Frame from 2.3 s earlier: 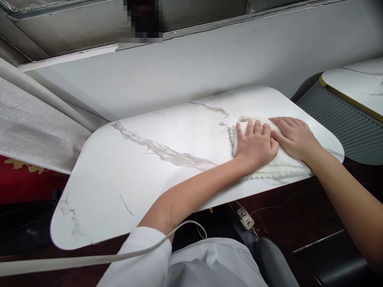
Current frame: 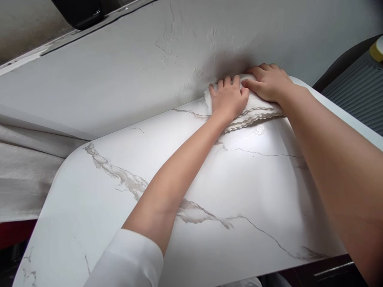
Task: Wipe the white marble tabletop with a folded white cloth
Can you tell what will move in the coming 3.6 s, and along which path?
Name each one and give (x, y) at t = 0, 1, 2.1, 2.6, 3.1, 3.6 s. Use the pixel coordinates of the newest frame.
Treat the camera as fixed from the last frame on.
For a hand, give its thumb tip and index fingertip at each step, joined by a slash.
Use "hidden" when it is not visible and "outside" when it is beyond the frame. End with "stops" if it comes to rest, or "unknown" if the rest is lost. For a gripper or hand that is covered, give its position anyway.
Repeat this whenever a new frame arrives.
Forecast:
folded white cloth: (245, 104) (289, 106) (364, 206) (364, 212) (345, 175) (301, 129)
left hand: (245, 84)/(242, 81) (285, 92)/(281, 88) outside/(359, 164) outside/(371, 171) (368, 165)/(347, 141) (307, 115)/(301, 105)
right hand: (243, 79)/(246, 74) (291, 80)/(285, 77) (381, 175)/(363, 144) outside/(366, 152) (355, 140)/(343, 126) (305, 100)/(300, 93)

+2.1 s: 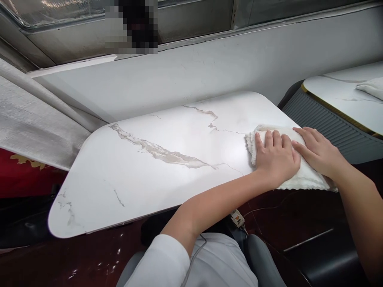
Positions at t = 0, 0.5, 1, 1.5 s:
folded white cloth: (288, 159) (289, 162) (282, 146) (263, 123)
left hand: (293, 148)/(284, 135) (296, 152)/(288, 139) (286, 134)/(281, 126) (262, 112)/(261, 109)
right hand: (293, 141)/(291, 130) (295, 142)/(292, 134) (285, 126)/(283, 122) (263, 106)/(263, 103)

